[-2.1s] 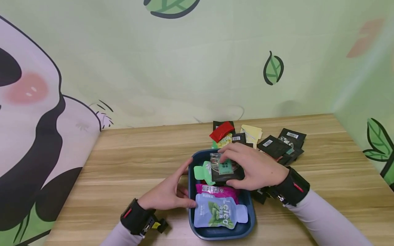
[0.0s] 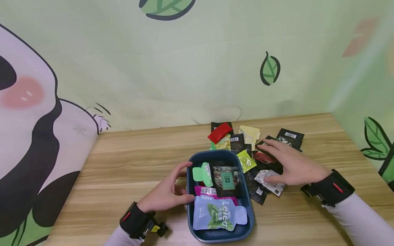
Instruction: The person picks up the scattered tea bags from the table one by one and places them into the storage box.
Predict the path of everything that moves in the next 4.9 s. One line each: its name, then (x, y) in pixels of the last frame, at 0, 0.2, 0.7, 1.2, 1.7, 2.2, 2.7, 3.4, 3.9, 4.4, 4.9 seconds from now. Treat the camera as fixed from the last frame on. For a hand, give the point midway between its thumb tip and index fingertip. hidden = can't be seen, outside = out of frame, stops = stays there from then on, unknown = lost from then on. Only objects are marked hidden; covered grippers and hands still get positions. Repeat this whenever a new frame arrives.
black tea bag with barcode: (268, 143) (268, 143) (268, 145) (268, 145) (268, 146) (271, 149) (269, 149) (259, 150) (231, 165) (226, 172) (226, 171)
right hand: (254, 158) (257, 152) (262, 146) (261, 145) (262, 146) (264, 146) (261, 147) (250, 147) (225, 162) (220, 169) (219, 169)

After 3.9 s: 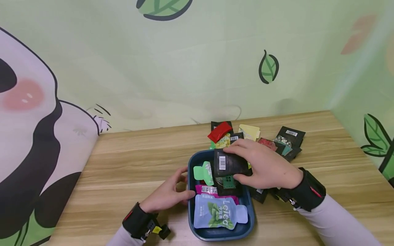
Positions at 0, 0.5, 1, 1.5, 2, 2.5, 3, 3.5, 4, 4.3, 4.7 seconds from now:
black tea bag with barcode: (231, 164) (226, 171) (225, 170) (225, 171) (225, 170) (223, 168) (222, 174) stops
left hand: (192, 174) (192, 174) (191, 173) (192, 181) stops
right hand: (224, 161) (219, 168) (219, 168) (218, 169) (219, 168) (217, 167) (239, 147) (252, 142) (256, 145) (255, 146) (260, 146)

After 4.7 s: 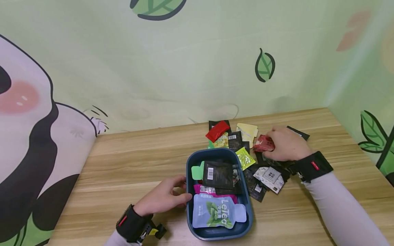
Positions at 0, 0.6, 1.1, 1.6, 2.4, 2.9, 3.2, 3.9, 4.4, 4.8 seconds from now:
black tea bag with red print: (265, 144) (244, 150) (223, 170) (223, 181) stops
floral tea bag with teal label: (282, 146) (282, 146) (282, 146) (282, 146) (279, 146) (278, 146) (276, 148) (270, 143) (245, 166) (233, 192)
right hand: (257, 145) (236, 150) (215, 169) (212, 171) (244, 140) (265, 138) (267, 145) (258, 139) (230, 161) (218, 187)

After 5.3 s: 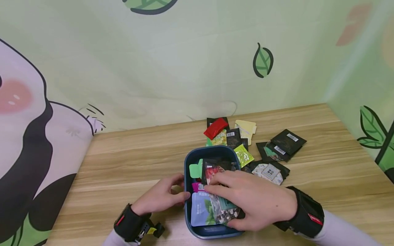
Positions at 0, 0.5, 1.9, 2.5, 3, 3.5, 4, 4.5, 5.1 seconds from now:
black tea bag with barcode: (288, 141) (288, 141) (282, 140) (277, 138) (248, 155) (217, 197) (203, 209) stops
right hand: (209, 200) (213, 194) (270, 133) (267, 134) (236, 150) (207, 191) (196, 208) (208, 182) (248, 139)

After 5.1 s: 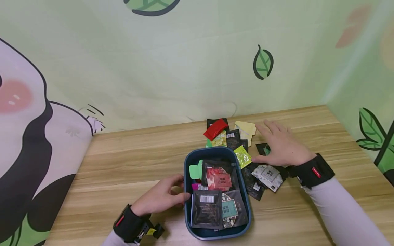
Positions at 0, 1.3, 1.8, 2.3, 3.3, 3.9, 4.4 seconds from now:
black tea bag with barcode: hidden (277, 143) (248, 157) (219, 197) (213, 209) stops
right hand: (247, 140) (265, 140) (234, 154) (206, 192) (199, 204) (210, 174) (241, 139)

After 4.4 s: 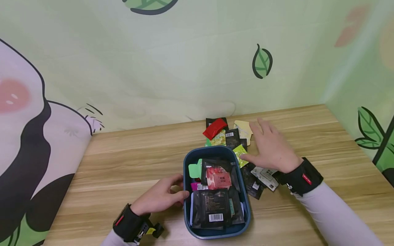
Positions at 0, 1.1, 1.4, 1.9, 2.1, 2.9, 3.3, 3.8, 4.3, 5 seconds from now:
black tea bag with green label: hidden (266, 146) (266, 145) (260, 141) (251, 146) (219, 171) stops
right hand: (240, 138) (261, 144) (260, 142) (250, 137) (241, 140) (212, 171) (224, 159) (247, 162) (256, 169) (258, 166)

